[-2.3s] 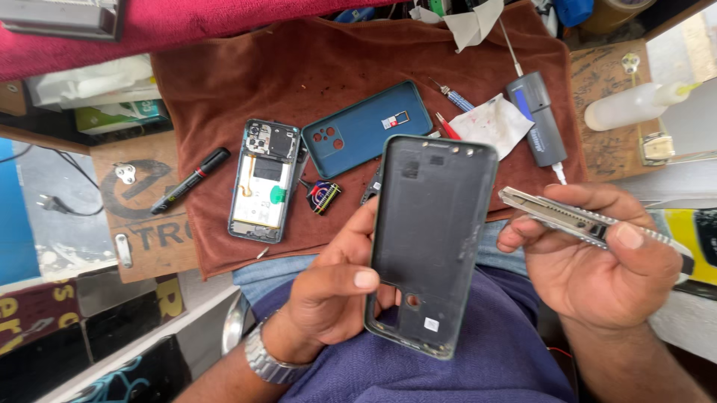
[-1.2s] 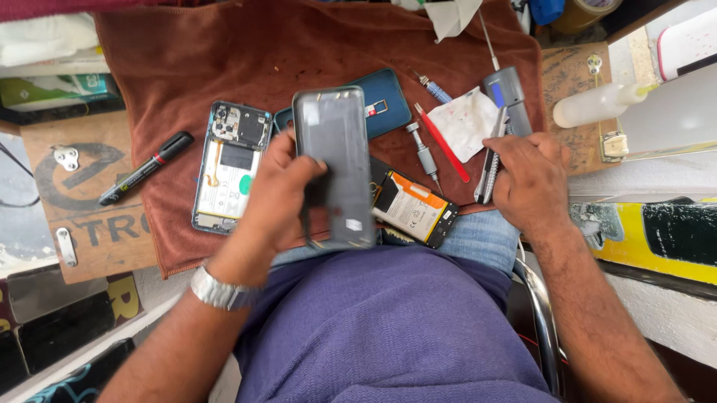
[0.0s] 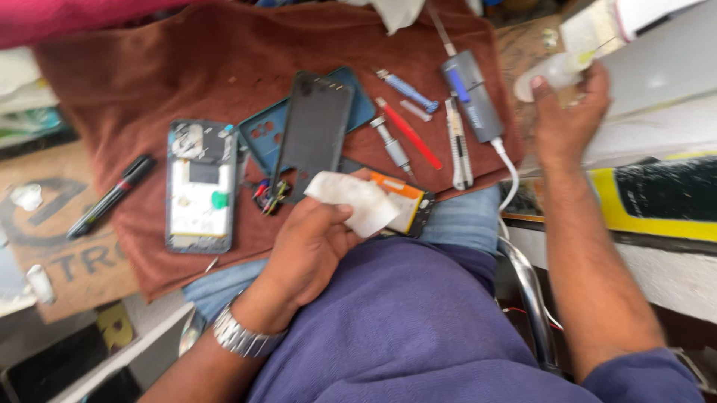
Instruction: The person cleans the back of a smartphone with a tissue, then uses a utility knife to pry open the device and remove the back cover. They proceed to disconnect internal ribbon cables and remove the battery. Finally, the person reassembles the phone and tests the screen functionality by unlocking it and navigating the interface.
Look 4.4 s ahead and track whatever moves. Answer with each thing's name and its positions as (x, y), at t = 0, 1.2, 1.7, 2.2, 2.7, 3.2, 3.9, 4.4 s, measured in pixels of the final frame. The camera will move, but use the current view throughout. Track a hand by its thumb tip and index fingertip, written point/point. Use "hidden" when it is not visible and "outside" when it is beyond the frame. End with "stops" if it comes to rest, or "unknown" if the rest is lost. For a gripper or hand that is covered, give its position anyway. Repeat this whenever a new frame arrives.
black phone back cover: (314, 134) (314, 134) (314, 134) (314, 134) (314, 134) (334, 134) (386, 309) (393, 319)
white tissue: (354, 201) (365, 213) (366, 215) (367, 207) (384, 198) (442, 242) (410, 220) (417, 231)
clear squeeze bottle with yellow nozzle: (555, 74) (448, 154) (588, 82) (561, 84) stops
left hand: (348, 208)/(370, 177) (328, 209)/(370, 184) (333, 204)/(367, 180) (338, 196)/(364, 168) (343, 195)/(358, 164) (337, 130)/(305, 68) (373, 298)/(387, 211) (368, 330)/(389, 217)
right hand: (540, 84)/(586, 60) (467, 160)/(451, 133) (569, 91)/(615, 70) (482, 144)/(486, 142) (406, 208)/(403, 204) (478, 238)/(478, 239) (382, 239)/(390, 225) (396, 244)/(391, 234)

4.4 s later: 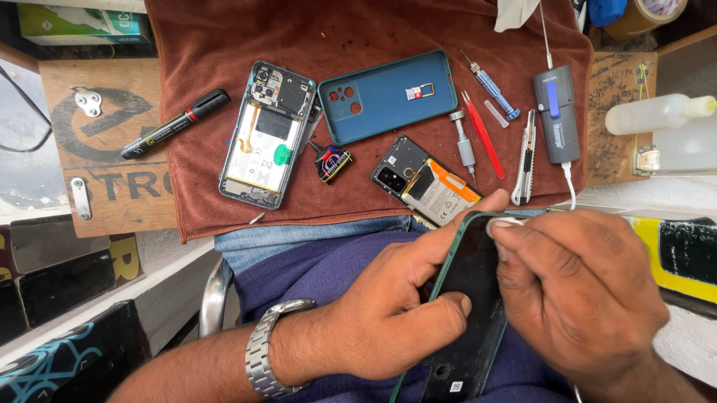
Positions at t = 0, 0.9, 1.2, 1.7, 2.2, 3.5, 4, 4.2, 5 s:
black phone back cover: (465, 308) (450, 305) (461, 310) (357, 157) (398, 149) (356, 123) (384, 146) (384, 158) (372, 132)
white tissue: (504, 224) (520, 239) (496, 216) (449, 238) (347, 260) (360, 233) (385, 212) (395, 204) (430, 174)
left hand: (451, 313)/(491, 202) (440, 297)/(472, 197) (455, 302)/(486, 200) (306, 120)/(376, 101) (362, 130)/(428, 149) (300, 92)/(379, 96) (371, 134)/(420, 150) (376, 138)/(418, 160) (336, 108)/(393, 100)
right hand: (499, 232)/(506, 221) (502, 243)/(515, 220) (492, 242)/(493, 220) (465, 235)/(454, 223) (357, 273)/(348, 259) (368, 242)/(358, 234) (368, 247)/(365, 234) (370, 252)/(364, 244) (453, 167)/(460, 162)

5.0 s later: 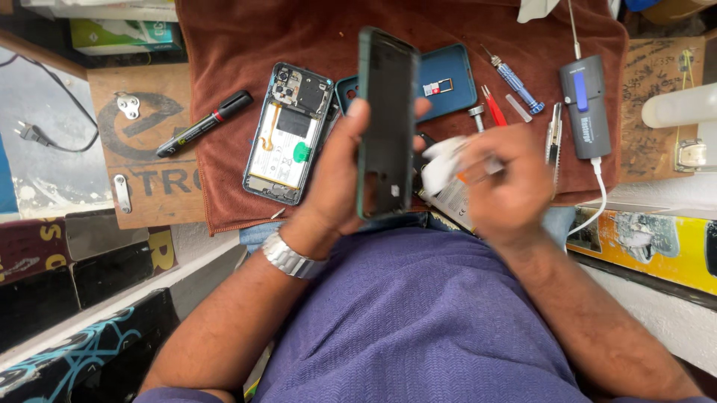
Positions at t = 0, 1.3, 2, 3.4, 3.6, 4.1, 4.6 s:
black phone back cover: (388, 123) (354, 63) stops
silver utility knife: (553, 146) (553, 146) (553, 146) hidden (538, 146) (568, 153) (591, 203)
white tissue: (444, 163) hidden hidden (549, 115) (542, 119) stops
open phone with orange battery tab: (448, 196) (448, 196) (497, 167) (493, 183) (496, 177) (508, 115) (531, 191)
left hand: (353, 100)/(408, 93) (388, 153)/(384, 107) (415, 159)/(418, 126) (441, 210)/(483, 147) (441, 203)/(480, 146) (455, 177)/(429, 117) (430, 189)/(481, 155)
right hand: (466, 155)/(474, 151) (433, 141)/(424, 132) (428, 206)/(435, 204) (560, 127)/(593, 96) (544, 144)/(578, 118) (602, 143)/(634, 91) (671, 177)/(666, 154)

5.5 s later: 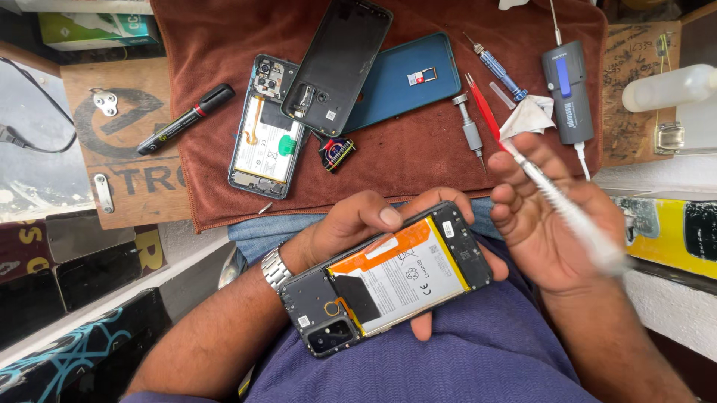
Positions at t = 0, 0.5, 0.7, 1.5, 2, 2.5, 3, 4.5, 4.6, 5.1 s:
silver utility knife: (563, 208) (535, 211) (536, 198) hidden hidden hidden hidden hidden hidden hidden
open phone with orange battery tab: (387, 280) (398, 264) (403, 269) (435, 283) (439, 290) (442, 291) stops
left hand: (392, 213)/(452, 226) (398, 210)/(460, 195) (397, 218)/(458, 175) (436, 263)/(446, 190) (443, 276)/(457, 206) (443, 277)/(451, 208) (440, 284)/(450, 213) (446, 281)/(459, 210) (441, 283)/(462, 212) (439, 286)/(460, 214)
right hand: (570, 185)/(529, 147) (539, 211)/(529, 155) (536, 205)/(532, 157) (468, 205)/(461, 186) (487, 218)/(465, 204) (485, 218)/(471, 200) (483, 223)/(471, 207) (488, 217)/(487, 201) (493, 220)/(482, 201) (485, 222)/(480, 210)

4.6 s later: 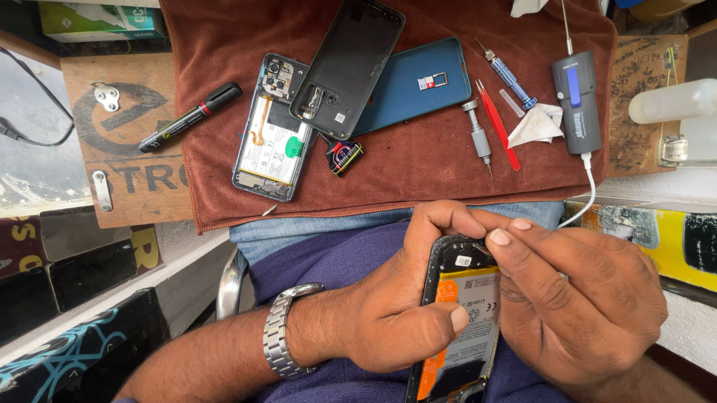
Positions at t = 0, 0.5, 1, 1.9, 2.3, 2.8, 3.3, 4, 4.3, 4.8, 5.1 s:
silver utility knife: hidden hidden hidden hidden (576, 224) (664, 285) (652, 311) (631, 345) (625, 349) (616, 348) (614, 349)
left hand: (450, 317)/(475, 239) (447, 319)/(472, 241) (451, 318)/(473, 241) (452, 315)/(472, 234) (449, 312)/(465, 229) (458, 311)/(491, 232) (460, 321)/(481, 236) (464, 331)/(481, 241) (466, 332)/(482, 241) (464, 336)/(477, 237) (460, 335)/(472, 238)
right hand: (507, 247)/(499, 229) (499, 249)/(495, 238) (496, 252)/(498, 236) (495, 245)/(496, 228) (567, 228)/(582, 196) (637, 297)/(649, 226) (583, 290)/(592, 252) (520, 286)/(551, 267) (523, 300)/(558, 274) (505, 294)/(537, 272) (504, 292)/(536, 273)

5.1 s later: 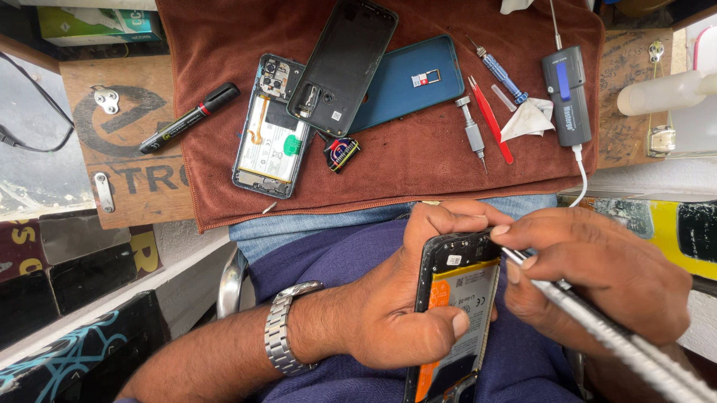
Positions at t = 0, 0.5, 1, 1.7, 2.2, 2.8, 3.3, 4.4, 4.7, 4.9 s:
silver utility knife: (605, 329) (603, 331) (601, 329) (598, 330) (586, 326) (605, 318) (533, 336) (541, 328) (528, 333) (526, 328)
left hand: (457, 323)/(465, 227) (453, 318)/(464, 222) (449, 315)/(466, 223) (450, 322)/(469, 228) (442, 321)/(473, 229) (441, 319)/(473, 234) (446, 312)/(465, 239) (448, 312)/(467, 243) (450, 309)/(467, 231) (452, 305)/(465, 232)
right hand: (498, 279)/(529, 260) (495, 276)/(526, 257) (487, 271)/(519, 254) (493, 274)/(525, 260) (488, 273)/(522, 258) (499, 267)/(529, 252) (460, 279)/(492, 264) (465, 278)/(502, 268) (458, 276)/(486, 266) (458, 272)/(486, 263)

